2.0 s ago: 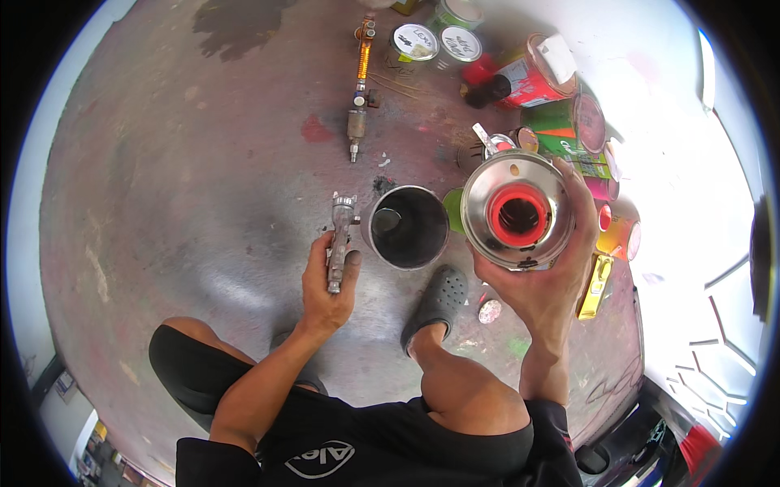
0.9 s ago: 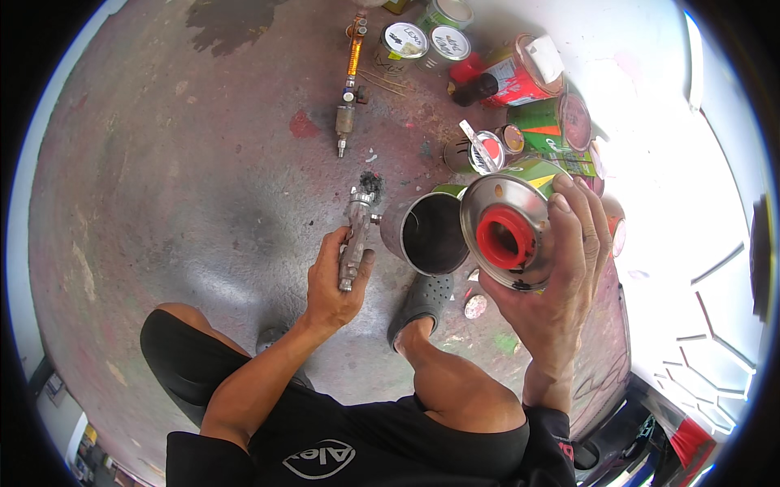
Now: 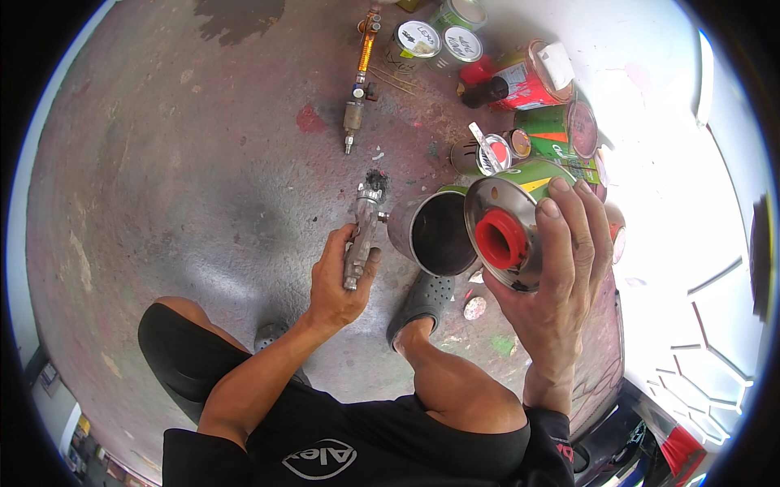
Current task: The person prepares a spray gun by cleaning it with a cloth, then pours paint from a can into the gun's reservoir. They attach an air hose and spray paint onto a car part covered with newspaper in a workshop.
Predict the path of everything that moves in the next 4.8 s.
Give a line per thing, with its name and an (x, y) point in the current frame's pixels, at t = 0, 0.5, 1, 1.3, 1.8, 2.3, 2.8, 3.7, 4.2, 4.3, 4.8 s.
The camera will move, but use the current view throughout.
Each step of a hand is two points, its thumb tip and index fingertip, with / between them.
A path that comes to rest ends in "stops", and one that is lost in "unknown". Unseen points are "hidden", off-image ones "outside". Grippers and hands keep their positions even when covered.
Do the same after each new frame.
metal spray gun with side cup: (368, 222) (368, 222) (368, 223) (368, 224) (370, 224) (366, 224) (361, 225) (297, 218) (358, 237) (347, 262) (369, 253)
green can with red spout: (522, 222) (521, 222) (522, 226) (521, 229) (523, 230) (521, 228) (521, 230) (416, 133) stops
right hand: (497, 256)/(539, 202) (496, 260)/(532, 205) (499, 265)/(531, 212) (498, 267)/(529, 217) (501, 264)/(529, 219) (501, 265)/(526, 218) (488, 255)/(563, 192) (371, 173)/(427, 147) (462, 310)/(477, 310) (465, 309)/(482, 308) (479, 246)/(504, 224)

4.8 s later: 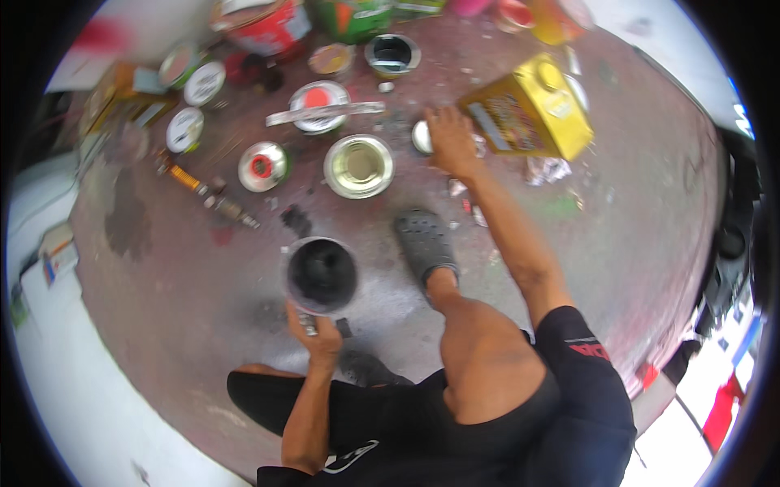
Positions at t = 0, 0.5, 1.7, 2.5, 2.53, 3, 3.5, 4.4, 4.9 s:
metal spray gun with side cup: (318, 286) (309, 278) (287, 283) (359, 318) (374, 327) hidden hidden hidden hidden
round paint-speckled cup lid: (486, 211) (486, 211) (486, 211) (495, 235) (502, 243) (650, 455) hidden hidden hidden
round whitish metal can lid: (424, 136) (431, 149) hidden (359, 169) (359, 169) (359, 169) (359, 169) hidden hidden
left hand: (321, 302)/(311, 286) (310, 304)/(305, 297) (305, 301)/(305, 301) (372, 329)/(361, 296) (382, 344)/(371, 310) unknown
right hand: (435, 154)/(430, 115) (405, 173)/(436, 126) (320, 195)/(322, 136) (484, 242)/(502, 213) (489, 252)/(508, 223) (643, 457)/(661, 433) unknown

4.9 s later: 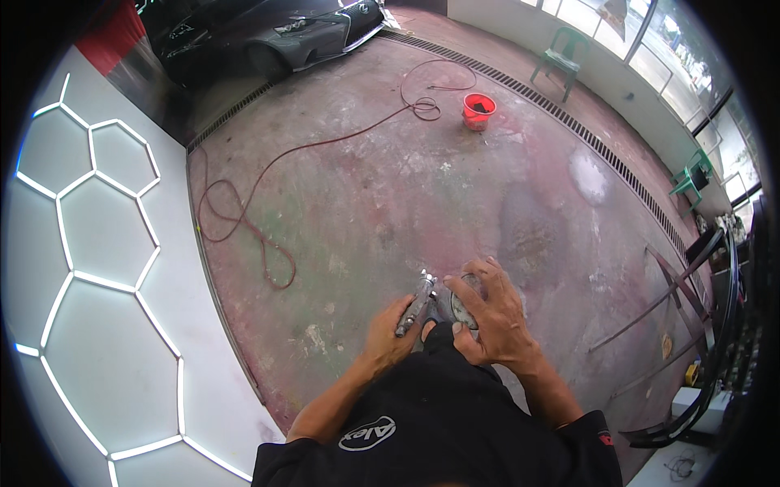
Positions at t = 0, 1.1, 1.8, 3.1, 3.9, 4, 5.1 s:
metal spray gun with side cup: (422, 298) (386, 60) (403, 26) (410, 71) outside outside outside
round paint-speckled cup lid: (469, 301) (406, 42) (416, 8) (412, 57) outside outside outside
red air hose: (314, 145) (314, 145) (314, 145) (403, 90) outside outside outside
left hand: (411, 320)/(412, 297) (382, 69)/(381, 62) (399, 28)/(398, 25) (415, 69)/(413, 71) outside outside outside
right hand: (458, 326)/(452, 280) (436, 43)/(433, 60) (438, 34)/(440, 51) (434, 85)/(434, 84) (438, 0)/outside outside outside

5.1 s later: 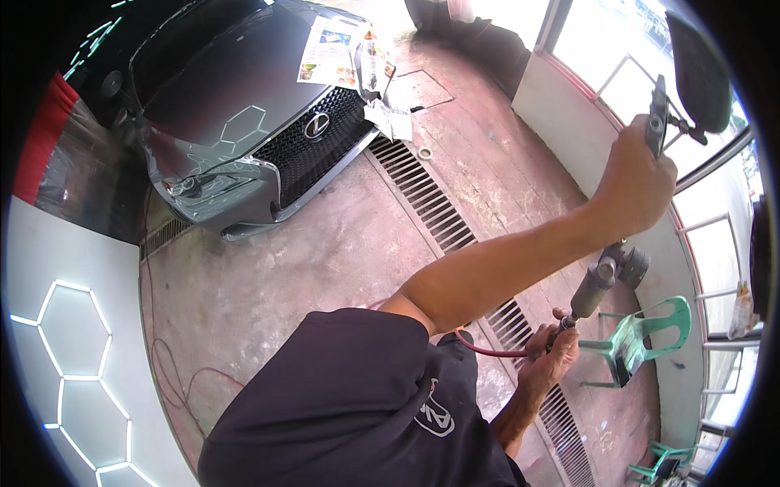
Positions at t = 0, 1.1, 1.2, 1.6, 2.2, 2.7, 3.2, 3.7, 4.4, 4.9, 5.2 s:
metal spray gun with side cup: (661, 122) (643, 147) (631, 133) (607, 124) (600, 137) (596, 140) (606, 142) (604, 132) (539, 59) (479, 45) (459, 39)
round paint-speckled cup lid: hidden (667, 139) (653, 126) (628, 122) (620, 135) (615, 141) (625, 142) (619, 128) (550, 45) (487, 31) (463, 23)
red air hose: (487, 352) (586, 188) (576, 168) (554, 140) (547, 151) (566, 147) (566, 142) (532, 137) (483, 80) (449, 59) (433, 49)
left hand: (664, 165)/(662, 160) (618, 168)/(622, 174) (609, 152)/(613, 159) (577, 134)/(577, 139) (494, 162)/(486, 170) (531, 175)/(510, 177) (541, 177)/(519, 178) (546, 166)/(530, 165) (545, 86)/(545, 87) (494, 68)/(496, 70) (475, 58)/(476, 59)
right hand: (579, 332)/(556, 310) (637, 138)/(629, 148) (626, 126)/(619, 137) (602, 117)/(596, 126) (596, 131)/(590, 138) (591, 135)/(590, 142) (602, 137)/(599, 143) (600, 128)/(596, 134) (537, 59)/(535, 66) (479, 45)/(478, 52) (458, 40)/(459, 45)

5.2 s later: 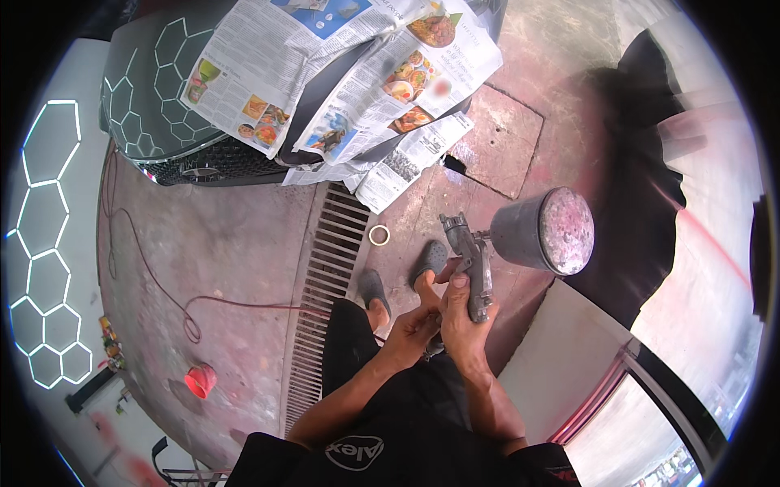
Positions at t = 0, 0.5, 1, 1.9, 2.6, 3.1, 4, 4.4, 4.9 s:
metal spray gun with side cup: (477, 258) (424, 157) (394, 94) (398, 88) (530, 272) (543, 277) (420, 128) (377, 85) (379, 77)
round paint-speckled cup lid: (568, 231) (525, 107) (455, 29) (460, 32) (565, 282) (575, 289) (484, 81) (419, 28) (420, 25)
red air hose: (262, 306) (260, 200) (280, 139) (289, 130) (368, 252) (390, 257) (289, 159) (286, 135) (289, 127)
left hand: (439, 319)/(450, 312) (403, 245)/(412, 233) (323, 298)/(302, 275) (321, 287)/(304, 270) (322, 286)/(306, 268) (327, 291)/(311, 273) (324, 297)/(307, 284) (320, 294)/(303, 279) unknown
right hand: (450, 276)/(448, 271) (393, 174)/(399, 169) (366, 102)/(373, 109) (372, 95)/(379, 103) (526, 260)/(511, 266) (543, 267)/(528, 271) (398, 136)/(409, 137) (351, 95)/(362, 100) (359, 84)/(369, 87)

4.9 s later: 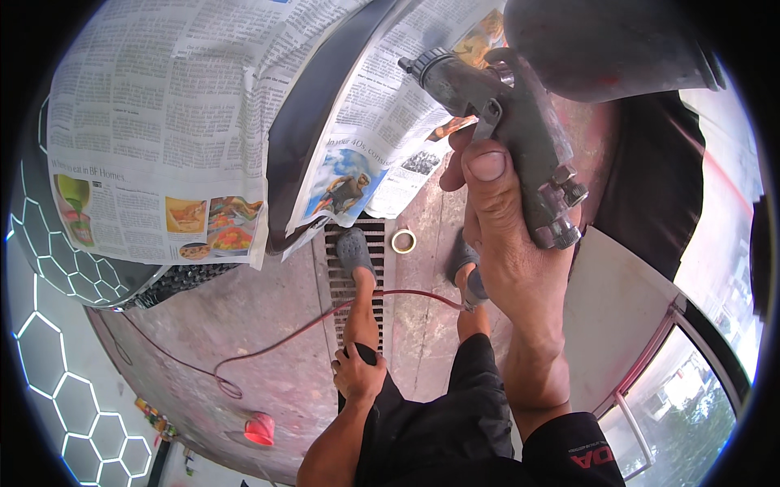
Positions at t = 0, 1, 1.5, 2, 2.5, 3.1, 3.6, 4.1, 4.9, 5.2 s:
metal spray gun with side cup: (514, 107) (542, 71) (500, 118) (556, 88) (567, 77) (538, 94) (498, 133) (496, 128) (496, 119) (477, 115)
red air hose: (311, 323) (314, 307) (310, 310) (314, 313) (320, 314) (318, 314) (313, 315) (310, 319) (278, 344) (275, 337)
right hand: (476, 141)/(460, 119) (511, 96)/(489, 66) (452, 164)/(450, 140) (512, 121)/(489, 108) (512, 107)/(502, 77) (483, 133)/(475, 129) (458, 180)/(455, 165) (449, 175)/(449, 162) (433, 165)/(438, 161) (414, 165)/(423, 157)

